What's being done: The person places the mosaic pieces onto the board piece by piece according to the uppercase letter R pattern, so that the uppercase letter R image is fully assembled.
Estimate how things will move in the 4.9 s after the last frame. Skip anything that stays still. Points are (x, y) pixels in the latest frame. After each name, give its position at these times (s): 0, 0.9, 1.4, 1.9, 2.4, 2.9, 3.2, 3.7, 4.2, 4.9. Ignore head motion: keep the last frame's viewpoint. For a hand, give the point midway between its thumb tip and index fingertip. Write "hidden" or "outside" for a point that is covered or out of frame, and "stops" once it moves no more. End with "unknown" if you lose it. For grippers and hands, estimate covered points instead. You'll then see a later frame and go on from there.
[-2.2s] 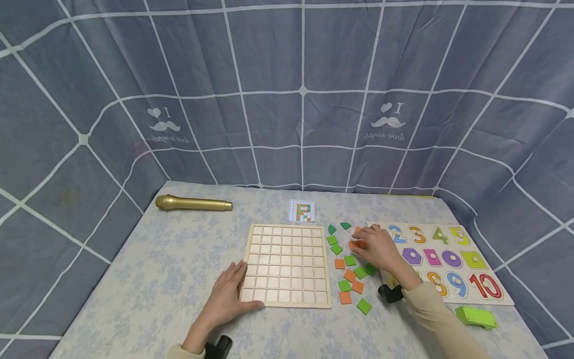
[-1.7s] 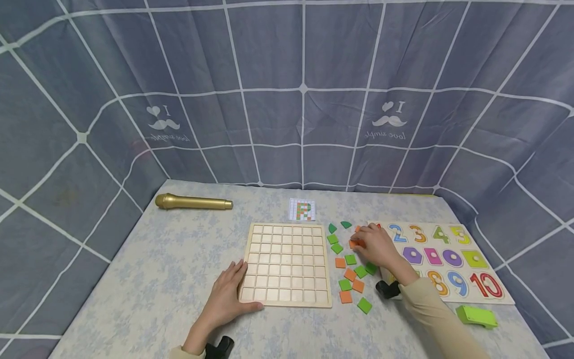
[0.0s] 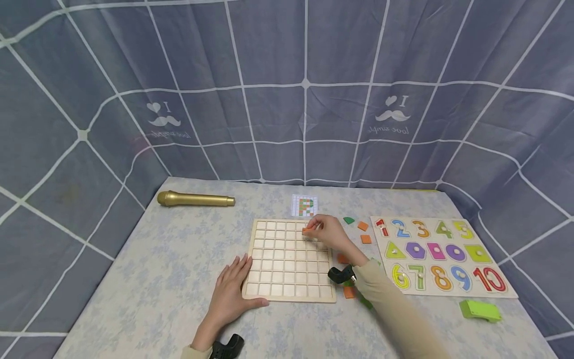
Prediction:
orange square tile: (307, 231) (280, 233) stops
right hand: (303, 232) (276, 234) (278, 235) (279, 235) (289, 225) (321, 219) (328, 224) (331, 233) stops

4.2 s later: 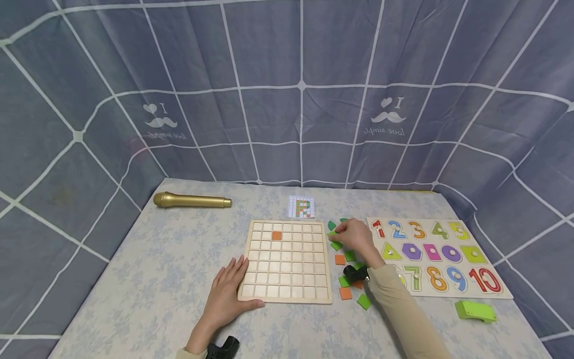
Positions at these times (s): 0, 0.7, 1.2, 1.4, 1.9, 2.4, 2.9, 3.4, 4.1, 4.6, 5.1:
green square tile: (332, 234) (332, 233) (294, 236) (283, 239) (274, 243) stops
right hand: (330, 236) (329, 234) (293, 237) (282, 241) (273, 244) (273, 245) (274, 245) (278, 242) (331, 217) (352, 220) (353, 224)

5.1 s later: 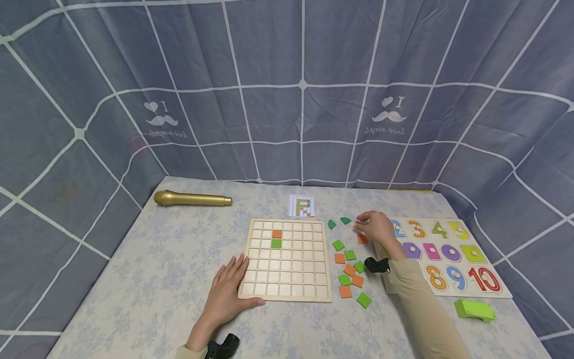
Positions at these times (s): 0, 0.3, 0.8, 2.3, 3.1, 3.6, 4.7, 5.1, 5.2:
orange square tile: (358, 226) (358, 226) (358, 225) (274, 253) stops
right hand: (354, 223) (355, 225) (352, 225) (271, 253) (272, 256) (279, 250) (329, 238) (331, 243) (332, 244)

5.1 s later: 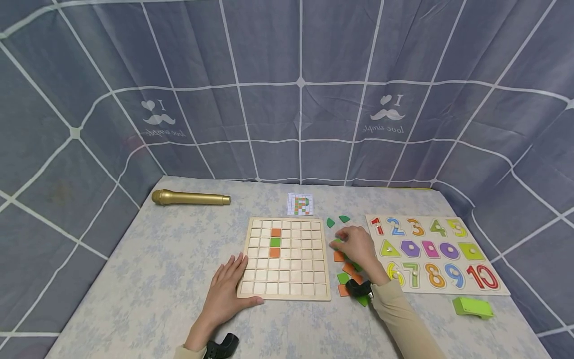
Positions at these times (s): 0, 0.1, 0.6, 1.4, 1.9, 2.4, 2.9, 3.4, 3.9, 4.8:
green square tile: (336, 242) (337, 242) (336, 241) (297, 250) (272, 262) stops
right hand: (330, 241) (331, 243) (331, 243) (294, 254) (269, 262) (269, 264) (271, 266) (274, 263) (309, 247) (332, 250)

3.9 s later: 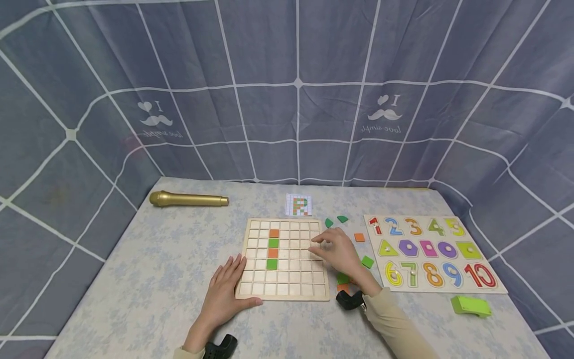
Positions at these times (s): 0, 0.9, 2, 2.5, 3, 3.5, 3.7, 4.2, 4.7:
orange square tile: (337, 257) (336, 257) (336, 256) (300, 259) (272, 270) (270, 276) stops
right hand: (307, 247) (330, 250) (329, 259) (294, 264) (266, 276) (267, 278) (267, 279) (270, 279) (296, 256)

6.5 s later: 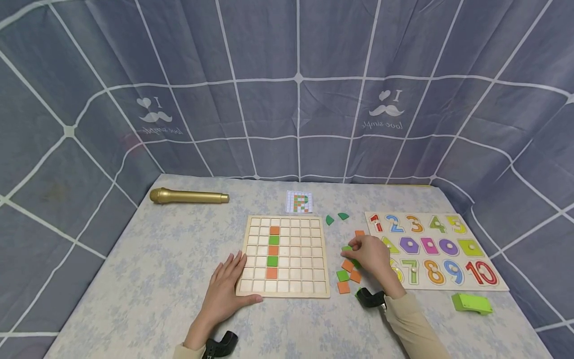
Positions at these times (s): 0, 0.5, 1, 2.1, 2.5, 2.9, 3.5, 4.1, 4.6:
green square tile: (347, 249) (327, 250) (277, 281) (269, 285) stops
right hand: (343, 251) (321, 253) (274, 284) (269, 289) (272, 289) (298, 273) (331, 270) (335, 276) (335, 277)

